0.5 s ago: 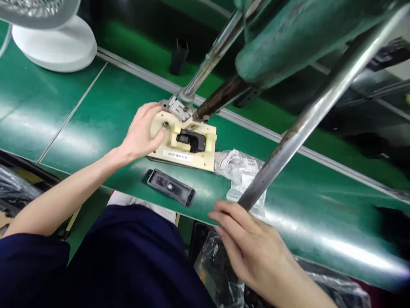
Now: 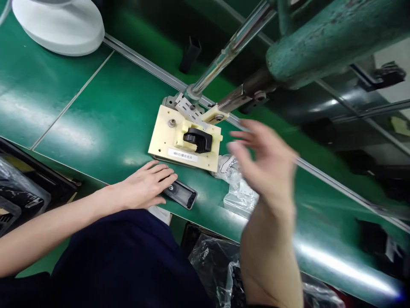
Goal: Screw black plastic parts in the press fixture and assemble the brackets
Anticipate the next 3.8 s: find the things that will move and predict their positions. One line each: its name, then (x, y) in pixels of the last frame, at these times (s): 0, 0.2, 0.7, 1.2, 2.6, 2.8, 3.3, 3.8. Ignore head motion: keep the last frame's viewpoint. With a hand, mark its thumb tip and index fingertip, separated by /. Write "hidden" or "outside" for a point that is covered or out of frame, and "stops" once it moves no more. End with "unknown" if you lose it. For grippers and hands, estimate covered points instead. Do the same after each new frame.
long black plastic bracket: (176, 191) (175, 192) (163, 189) (157, 203) (155, 203) (155, 202) (151, 205) (155, 195)
ribbed black plastic part: (198, 139) (197, 141) (240, 183) (222, 221) (183, 214) (180, 215) (173, 210) (163, 229)
left hand: (164, 198)/(176, 177) (164, 197)/(171, 180) (163, 206)/(158, 187) (164, 207)/(168, 197) (166, 196)/(161, 200) (168, 204)/(164, 202) (161, 197)/(158, 199) (164, 205)/(161, 198)

